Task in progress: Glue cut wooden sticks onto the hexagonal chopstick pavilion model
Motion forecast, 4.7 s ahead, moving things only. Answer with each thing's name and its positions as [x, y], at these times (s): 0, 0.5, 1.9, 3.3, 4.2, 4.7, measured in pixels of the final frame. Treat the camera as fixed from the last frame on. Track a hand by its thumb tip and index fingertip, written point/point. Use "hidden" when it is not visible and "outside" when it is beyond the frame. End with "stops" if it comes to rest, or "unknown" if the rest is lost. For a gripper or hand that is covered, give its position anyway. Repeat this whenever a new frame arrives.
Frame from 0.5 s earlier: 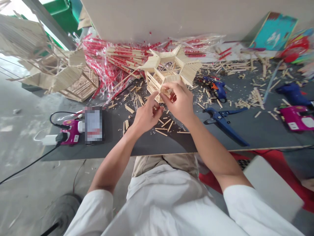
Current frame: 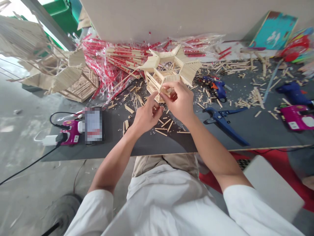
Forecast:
left hand: [160, 110]/[159, 91] [160, 109]/[158, 92] [161, 110]/[160, 95] [162, 111]/[161, 96] [164, 113]/[165, 106] [162, 110]/[164, 109]
right hand: [163, 93]/[163, 87] [184, 86]/[184, 82] [182, 89]/[182, 82] [180, 106]/[181, 101] [190, 84]/[193, 78] [189, 86]/[197, 75]

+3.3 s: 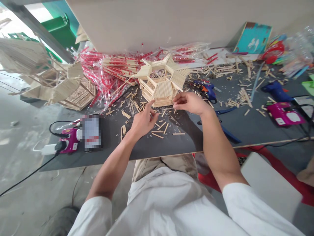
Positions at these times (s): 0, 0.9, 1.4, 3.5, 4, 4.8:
left hand: [157, 115]/[155, 101] [158, 116]/[160, 110] [157, 114]/[159, 112] [130, 75]/[128, 73] [145, 85]/[151, 78] [147, 87]/[150, 80]
right hand: [173, 109]/[174, 104] [181, 89]/[184, 83] [180, 91]/[187, 81] unknown

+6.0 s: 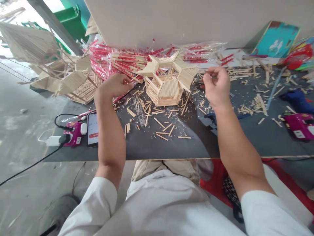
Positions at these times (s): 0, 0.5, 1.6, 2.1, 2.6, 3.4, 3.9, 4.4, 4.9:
bare wooden chopstick: [186, 104] [186, 104] [186, 104] [186, 104] [186, 104] [186, 104] [186, 103] [201, 92] [212, 84]
chopsticks in red and clear wrapper: hidden hidden hidden hidden hidden [132, 82] [118, 61] [135, 99] [135, 99]
left hand: [133, 87]/[131, 86] [137, 91]/[134, 93] [122, 89]/[123, 92] unknown
right hand: [204, 71]/[206, 69] [204, 82]/[199, 89] [206, 77]/[214, 93] [202, 81]/[210, 94] [198, 84]/[209, 94] [198, 84]/[208, 93] [184, 101]/[190, 107] [195, 89]/[201, 96] [207, 82]/[207, 83]

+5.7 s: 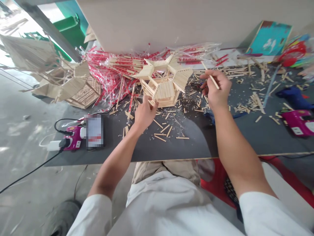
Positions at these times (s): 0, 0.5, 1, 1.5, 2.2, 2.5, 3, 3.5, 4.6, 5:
bare wooden chopstick: [210, 75] [196, 72] [202, 65] [162, 94] [166, 104] [174, 112] [174, 108] [175, 107] stops
left hand: [157, 104]/[153, 100] [154, 103]/[151, 104] [172, 117]/[169, 122] [162, 107]/[167, 107] [169, 109]/[165, 110] [179, 112]/[176, 110] [179, 107]/[177, 106] [177, 99]/[178, 106] stops
right hand: [208, 76]/[206, 74] [207, 76]/[195, 74] [193, 99]/[187, 83] [164, 117]/[158, 105] [171, 113]/[164, 104] [182, 97]/[179, 91] [181, 95]/[178, 92] [181, 95]/[178, 93] [169, 84]/[174, 85] [170, 85]/[175, 85]

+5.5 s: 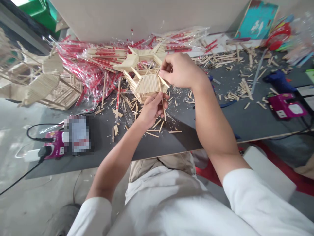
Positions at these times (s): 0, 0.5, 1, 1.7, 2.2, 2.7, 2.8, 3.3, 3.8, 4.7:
blue ratchet cutter: [226, 106] [226, 106] [226, 106] [226, 106] [226, 106] [226, 106] [226, 106] [226, 106] [226, 106] [214, 116]
bare wooden chopstick: [162, 98] [161, 99] [162, 99] [161, 99] [169, 111] [161, 112] [160, 113] [160, 114] [157, 115] [163, 108]
left hand: [163, 91]/[168, 98] [161, 91]/[166, 95] [162, 92]/[164, 94] [162, 93]/[157, 96] [168, 113]/[160, 114] [157, 116]/[156, 114] [157, 116]/[155, 115] [156, 117]/[154, 116] [152, 112]/[153, 108] [154, 114]/[158, 112]
right hand: [154, 75]/[163, 74] [155, 81]/[161, 75] [159, 81]/[162, 75] [156, 81]/[162, 75] [175, 91]/[176, 82] [162, 114]/[160, 114] [161, 115]/[160, 115] [160, 115]/[159, 117] [160, 115]/[158, 117] [219, 130]/[225, 107]

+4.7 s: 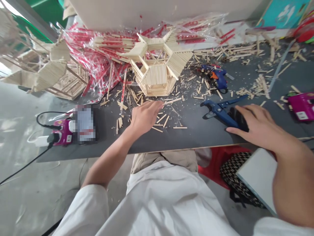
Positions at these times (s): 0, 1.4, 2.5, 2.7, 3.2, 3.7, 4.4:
blue ratchet cutter: [224, 114] [180, 112] [174, 116] [175, 115] [175, 115] [172, 110] [195, 112]
left hand: [160, 108]/[164, 106] [164, 109]/[165, 110] [161, 110]/[163, 109] [161, 111]/[164, 108] [159, 112]/[164, 108] [159, 112]/[163, 109] [153, 106]/[153, 107]
right hand: [228, 129]/[236, 104] [182, 118]/[179, 119] [175, 125]/[175, 114] [177, 125]/[175, 113] [174, 123]/[175, 126] [175, 118]/[178, 126] [193, 119]/[207, 112]

